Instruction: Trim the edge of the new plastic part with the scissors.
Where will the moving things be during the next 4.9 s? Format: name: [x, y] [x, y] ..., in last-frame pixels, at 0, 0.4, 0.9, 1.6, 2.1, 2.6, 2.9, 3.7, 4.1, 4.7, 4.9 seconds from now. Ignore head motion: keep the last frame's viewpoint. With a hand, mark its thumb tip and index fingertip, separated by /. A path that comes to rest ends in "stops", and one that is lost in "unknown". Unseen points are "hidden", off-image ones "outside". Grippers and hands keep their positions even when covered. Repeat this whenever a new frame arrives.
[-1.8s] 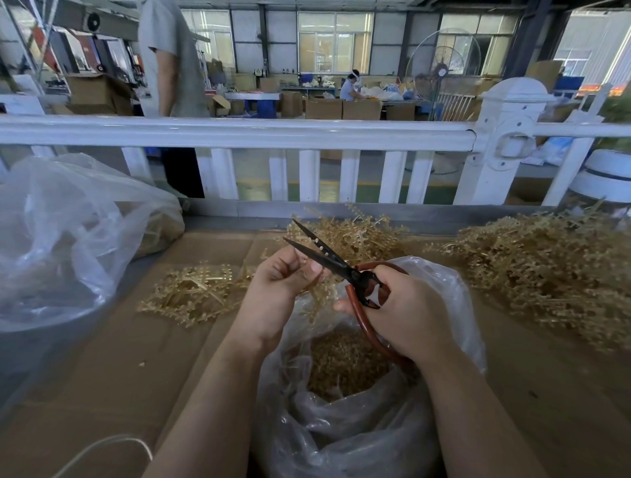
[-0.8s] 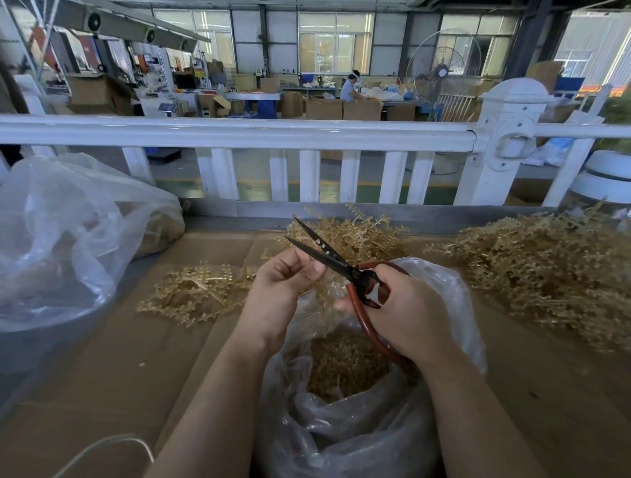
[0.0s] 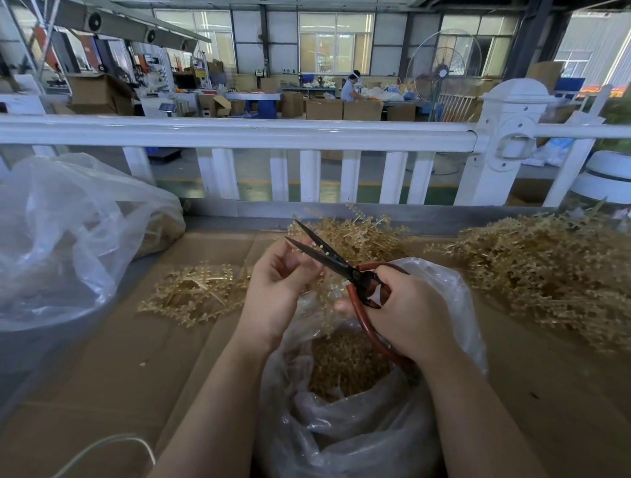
red-handled scissors: [358, 277] [356, 278] [355, 280] [354, 283] [354, 282] [354, 282] [355, 283] [357, 271] [395, 249] [402, 247] [400, 247]
gold plastic sprig: [324, 282] [325, 284] [324, 286] [324, 293] [324, 292] [325, 294] [325, 295] [332, 288] [325, 259] stops
left hand: [320, 266]/[322, 251] [323, 264]/[325, 264] [317, 265]/[319, 269] [317, 276]/[323, 270] [311, 270]/[320, 272] [309, 275]/[320, 277] [313, 272]/[320, 281] [324, 263]/[334, 266] [355, 292]/[349, 272] [363, 312]/[360, 300] [363, 303]/[359, 292]
right hand: [335, 300]/[354, 285] [334, 300]/[357, 293] [332, 300]/[350, 289] [332, 303]/[351, 286] [331, 303]/[348, 285] [329, 304]/[350, 287] [332, 300]/[346, 286] [333, 294]/[344, 291] [364, 270]/[363, 276] [367, 262]/[362, 268] [367, 264]/[365, 267]

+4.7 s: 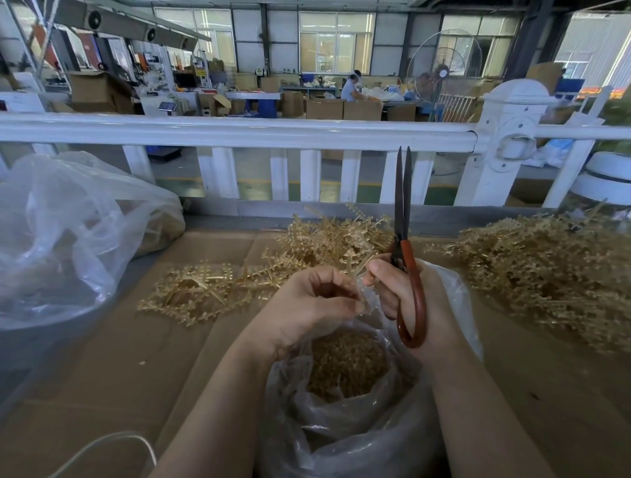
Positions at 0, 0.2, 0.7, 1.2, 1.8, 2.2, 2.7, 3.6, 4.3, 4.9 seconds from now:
red-handled scissors: [403, 246] [401, 247] [391, 246] [388, 253] [358, 274] [354, 277] stops
gold plastic sprig: [330, 258] [330, 258] [328, 254] [329, 252] [291, 228] [289, 231] [288, 231] [292, 238] stops
left hand: [364, 311]/[362, 299] [365, 302]/[360, 292] [360, 293]/[352, 283] [355, 290]/[350, 280] [313, 258]/[311, 251] [307, 263]/[308, 253] [312, 261]/[316, 250] [315, 268]/[320, 261] stops
right hand: [368, 262]/[363, 267] [368, 263]/[367, 266] [359, 262]/[363, 263] [356, 261]/[363, 262] [335, 297]/[354, 285] [333, 302]/[350, 286] [332, 302]/[348, 284] [334, 301]/[353, 280] [334, 298]/[355, 286] [339, 297]/[354, 288]

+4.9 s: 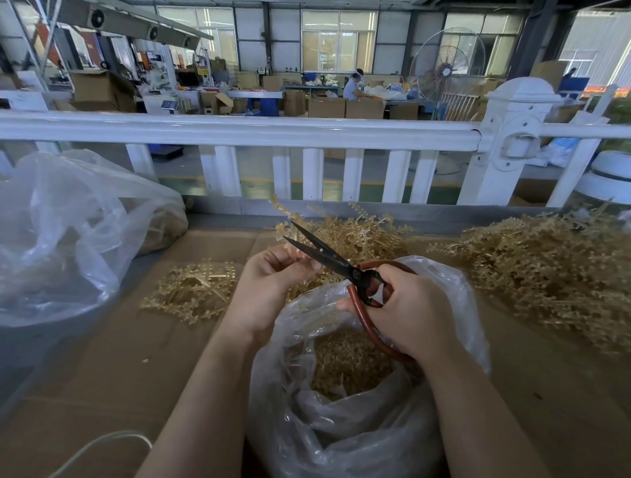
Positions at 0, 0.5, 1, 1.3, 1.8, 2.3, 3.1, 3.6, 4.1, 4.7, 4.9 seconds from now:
left hand: [320, 266]/[326, 259] [321, 268]/[315, 261] [320, 273]/[319, 264] [318, 269]/[318, 263] [319, 274]/[319, 266] [304, 261]/[318, 268] [303, 257]/[312, 266] [305, 257]/[311, 267] [304, 255]/[314, 266] [306, 252]/[311, 261] [310, 256]/[315, 260]

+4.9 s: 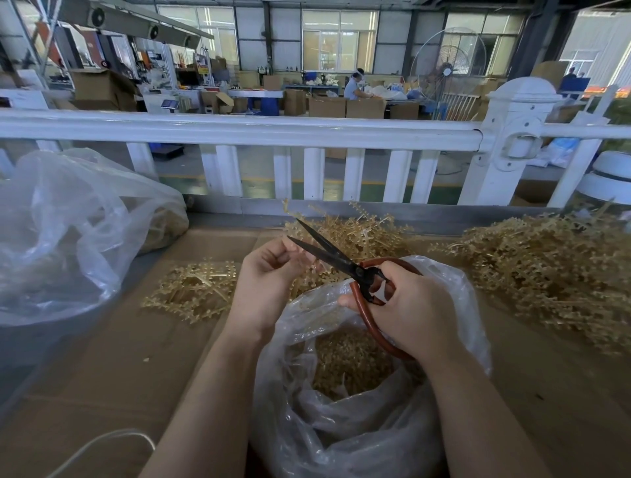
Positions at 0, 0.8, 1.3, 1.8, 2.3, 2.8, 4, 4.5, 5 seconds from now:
red-handled scissors: [359, 273] [358, 271] [356, 272] [372, 262] [385, 250] [379, 253] [356, 273] stops
gold plastic sprig: [303, 239] [300, 241] [299, 241] [324, 250] [347, 264] [338, 262] [316, 263] [310, 261] [311, 259]
left hand: [311, 256]/[315, 260] [313, 258]/[314, 264] [312, 255]/[316, 259] [322, 266]/[321, 263] [355, 287]/[354, 276] [339, 261]/[343, 259] [316, 259]/[318, 254] [314, 256]/[314, 267] [315, 253]/[313, 266]
right hand: [343, 291]/[360, 280] [340, 290]/[370, 291] [338, 292]/[374, 300] [349, 275]/[362, 285] [357, 268]/[360, 276] [356, 273]/[361, 279] [333, 301]/[360, 291] [332, 302]/[355, 292] [334, 296]/[360, 291]

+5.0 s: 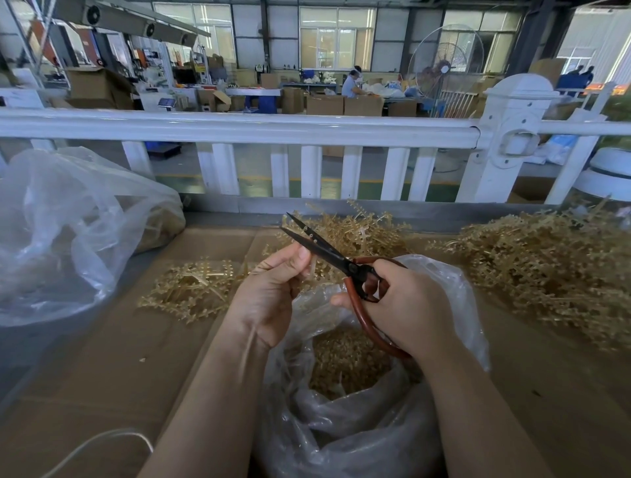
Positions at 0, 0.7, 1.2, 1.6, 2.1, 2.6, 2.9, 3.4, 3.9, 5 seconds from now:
red-handled scissors: [353, 269] [354, 269] [356, 269] [357, 270] [356, 269] [356, 269] [356, 269] [355, 269] [356, 268] [403, 241]
gold plastic sprig: [310, 256] [312, 256] [314, 257] [309, 255] [311, 251] [311, 251] [315, 253] [319, 256] [323, 257] [344, 244]
left hand: [313, 250]/[312, 263] [314, 248]/[315, 257] [318, 257]/[318, 251] [309, 242]/[311, 254] [311, 249]/[317, 255] [309, 250]/[314, 254] [313, 255]/[319, 261] [316, 255]/[324, 264] [316, 254]/[322, 259] [366, 285]/[362, 281]
right hand: [333, 293]/[359, 288] [333, 292]/[356, 289] [334, 293]/[364, 297] [336, 294]/[360, 289] [337, 293]/[363, 288] [338, 294]/[358, 286] [335, 293]/[357, 283] [333, 295]/[358, 290] [332, 292]/[360, 293] [374, 259]/[374, 273]

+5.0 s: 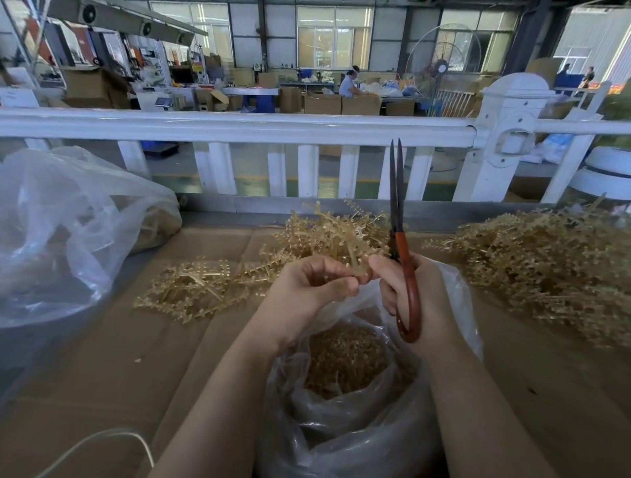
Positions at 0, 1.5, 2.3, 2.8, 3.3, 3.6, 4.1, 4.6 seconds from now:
red-handled scissors: [399, 240] [374, 251] [354, 270] stops
gold plastic sprig: [340, 243] [327, 252] [305, 242] [302, 239] [302, 239] [302, 238] [304, 229] [304, 228]
left hand: [363, 285]/[358, 280] [334, 259]/[338, 268] [312, 244]/[326, 254] [307, 249]/[317, 255] [307, 252]/[316, 257] [308, 247]/[317, 248] [306, 250]/[320, 252] [307, 247]/[314, 252]
right hand: [370, 258]/[370, 272] [343, 272]/[348, 276] [333, 282]/[347, 285] [330, 291]/[351, 285] [332, 290]/[355, 283] [330, 291]/[355, 283] [329, 290]/[351, 281] [328, 288]/[350, 282]

